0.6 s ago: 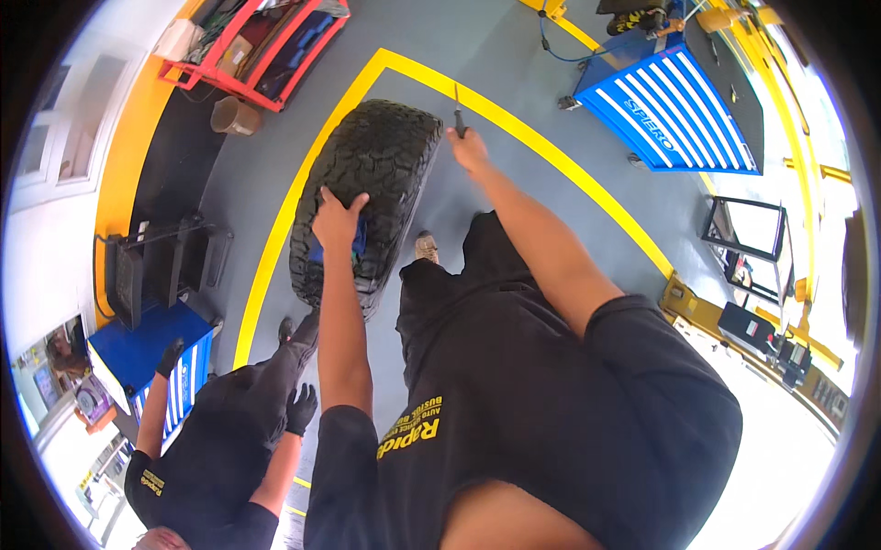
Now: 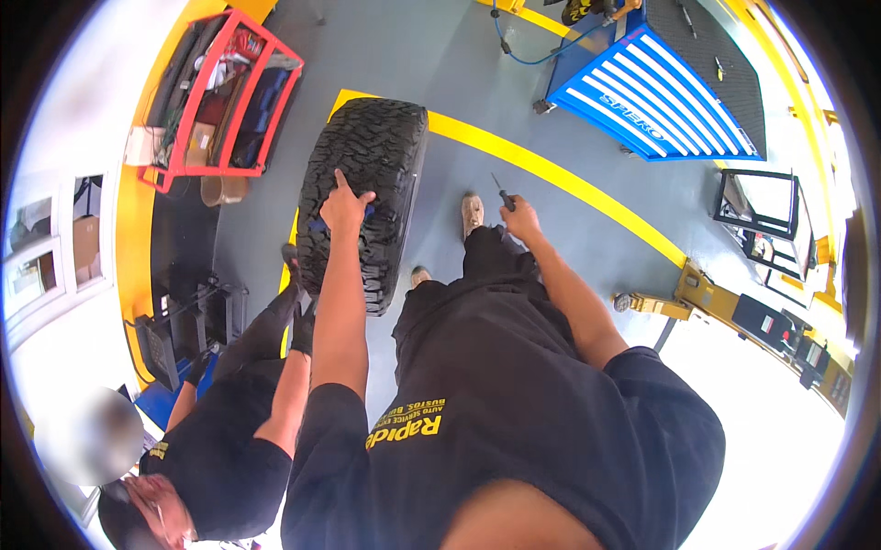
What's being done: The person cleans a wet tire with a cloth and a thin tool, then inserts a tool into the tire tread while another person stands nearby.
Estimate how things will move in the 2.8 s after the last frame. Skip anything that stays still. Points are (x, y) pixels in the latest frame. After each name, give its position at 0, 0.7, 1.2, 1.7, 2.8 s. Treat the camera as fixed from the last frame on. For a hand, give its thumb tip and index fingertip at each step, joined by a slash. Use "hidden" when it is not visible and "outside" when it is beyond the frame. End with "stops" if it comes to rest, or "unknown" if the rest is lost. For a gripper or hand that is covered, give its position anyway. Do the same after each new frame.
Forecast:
black off-road tire on wheel: (362, 199) (368, 119) (384, 70) (416, 11) hidden
blue cloth: (344, 216) (362, 177) (393, 185) (391, 149) (322, 72)
thin black-handled tool: (504, 195) (500, 170) (516, 157) (503, 108) (525, 106)
left hand: (372, 201)/(334, 173) (366, 158)/(343, 123) (390, 149)/(394, 156) (397, 137)/(397, 136) (308, 58)/(317, 67)
right hand: (501, 210)/(508, 201) (497, 181)/(503, 174) (520, 170)/(526, 164) (495, 116)/(498, 111) (527, 103)/(527, 109)

